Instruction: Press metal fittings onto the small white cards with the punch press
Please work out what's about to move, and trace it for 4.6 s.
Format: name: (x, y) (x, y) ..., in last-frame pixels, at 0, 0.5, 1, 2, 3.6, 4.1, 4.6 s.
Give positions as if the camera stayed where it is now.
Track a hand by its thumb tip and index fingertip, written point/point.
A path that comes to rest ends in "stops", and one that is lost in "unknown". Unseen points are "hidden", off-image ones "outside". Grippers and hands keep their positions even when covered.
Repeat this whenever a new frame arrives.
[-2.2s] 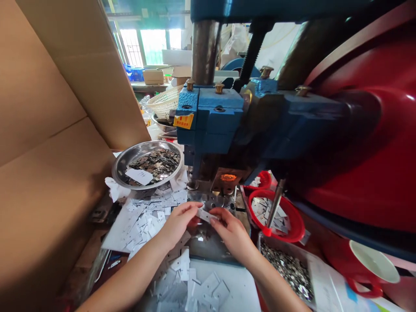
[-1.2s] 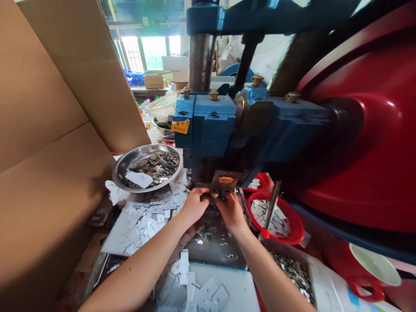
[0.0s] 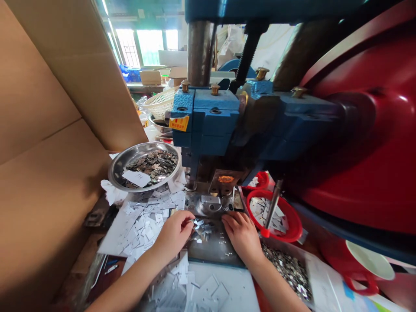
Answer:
small white card: hidden hidden hidden hidden (182, 241) (188, 232) (193, 224)
left hand: (190, 222)/(195, 218) (193, 218)/(196, 214) (197, 207)/(200, 206) (206, 196)/(208, 194) (175, 252)/(175, 246) (185, 240)/(186, 240) (187, 222)/(190, 217)
right hand: (225, 219)/(221, 218) (225, 203)/(222, 204) (215, 204)/(210, 200) (221, 206)/(211, 199) unknown

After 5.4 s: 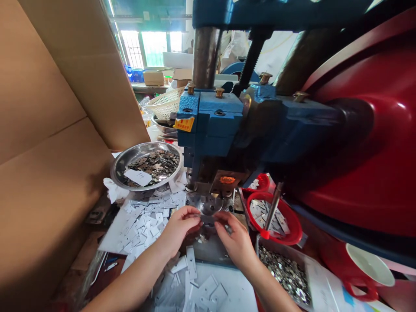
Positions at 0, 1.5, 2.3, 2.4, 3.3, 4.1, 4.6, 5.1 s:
small white card: (207, 220) (212, 200) stops
left hand: (201, 218)/(198, 214) (206, 199)/(208, 198) (181, 219)/(185, 219) (184, 224)/(187, 222) (191, 229)/(198, 226) (204, 200)/(206, 200) (206, 196)/(207, 196) (200, 194)/(201, 192)
right hand: (218, 222)/(214, 216) (219, 201)/(217, 200) (231, 210)/(229, 208) (234, 212)/(231, 210) (230, 222)/(225, 218) (214, 210)/(212, 201) (216, 209)/(214, 201) (231, 210)/(227, 205)

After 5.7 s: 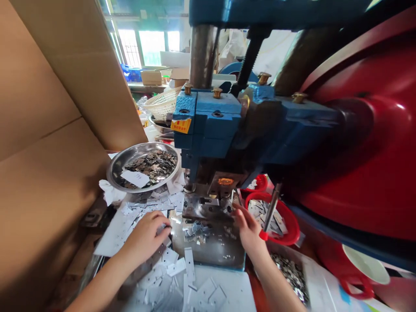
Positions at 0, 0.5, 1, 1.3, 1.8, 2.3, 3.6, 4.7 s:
small white card: hidden (178, 245) (193, 232) (191, 228) (197, 225) (201, 227) hidden hidden
small white card: (189, 263) (189, 263) (189, 263) (189, 263) (189, 263) (189, 263) (189, 263) (197, 251)
left hand: (169, 230)/(172, 227) (180, 244)/(176, 247) (192, 230)/(196, 228) (191, 230)/(197, 225) (195, 237)/(200, 217) (198, 239)/(204, 216) (180, 243)/(186, 238) (189, 244)/(190, 240)
right hand: (239, 211)/(233, 205) (267, 218)/(267, 215) (223, 232)/(220, 235) (221, 214)/(218, 216) (217, 211)/(211, 204) (210, 225)/(209, 218) (252, 197)/(248, 191) (205, 247)/(201, 258)

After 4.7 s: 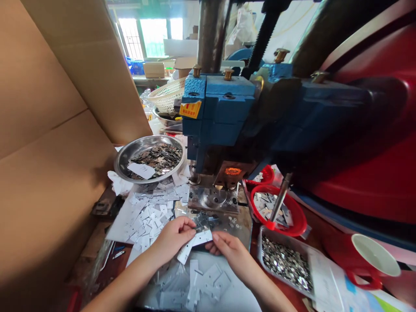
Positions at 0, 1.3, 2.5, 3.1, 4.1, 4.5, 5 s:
small white card: (202, 237) (214, 219) (215, 192) stops
left hand: (195, 231)/(195, 228) (207, 217)/(210, 217) (185, 212)/(188, 211) (183, 213)/(184, 211) (190, 213)/(194, 212) (201, 201)/(203, 199) (208, 191)/(211, 190)
right hand: (210, 234)/(206, 245) (221, 219)/(220, 215) (238, 206)/(234, 206) (238, 206)/(233, 205) (232, 211)/(228, 211) (220, 190)/(218, 193) (220, 201)/(219, 191)

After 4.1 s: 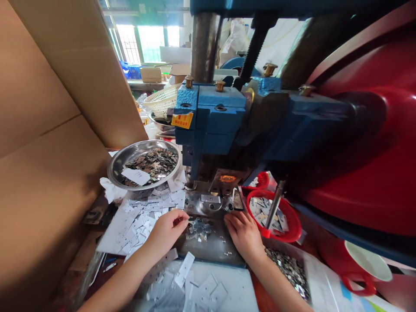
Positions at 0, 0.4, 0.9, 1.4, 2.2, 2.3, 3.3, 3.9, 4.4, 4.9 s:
small white card: (185, 269) (185, 269) (185, 269) (185, 269) (185, 269) (188, 261) (189, 235) (183, 236) (188, 232) (199, 230)
left hand: (186, 220)/(189, 220) (197, 208)/(198, 206) (204, 198)/(206, 196) (205, 195)/(207, 194) (189, 219)/(192, 220) (188, 266)/(194, 244) (191, 230)/(192, 223) (182, 216)/(194, 219) (184, 209)/(202, 217) (200, 216)/(205, 226)
right hand: (228, 217)/(224, 217) (215, 196)/(213, 199) (216, 208)/(215, 198) (215, 207)/(212, 199) (271, 230)/(252, 221) (265, 231)/(252, 220) (261, 217)/(261, 210) (222, 222)/(219, 224) (216, 207)/(211, 201) (208, 223)/(205, 228)

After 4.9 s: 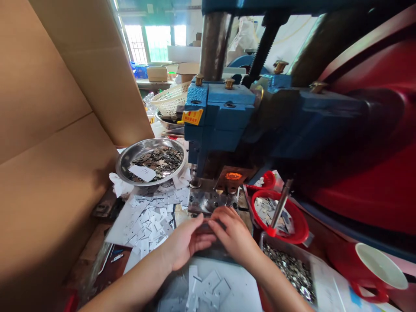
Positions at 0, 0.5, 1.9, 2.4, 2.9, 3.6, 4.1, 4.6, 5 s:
small white card: (204, 225) (211, 230) (205, 265) (205, 249) (211, 236) (215, 201) (214, 219) (218, 197) (217, 194)
left hand: (205, 213)/(210, 223) (208, 218)/(206, 229) (198, 268)/(200, 258) (200, 250)/(201, 246) (207, 251)/(213, 234) (210, 202)/(210, 201) (213, 225)/(214, 213) (212, 197)/(214, 196) (213, 193)/(215, 187)
right hand: (212, 220)/(210, 225) (213, 222)/(214, 231) (219, 279)/(214, 268) (219, 250)/(212, 244) (214, 241)/(211, 243) (221, 203)/(219, 202) (226, 231)/(217, 225) (223, 198)/(221, 199) (221, 193)/(221, 193)

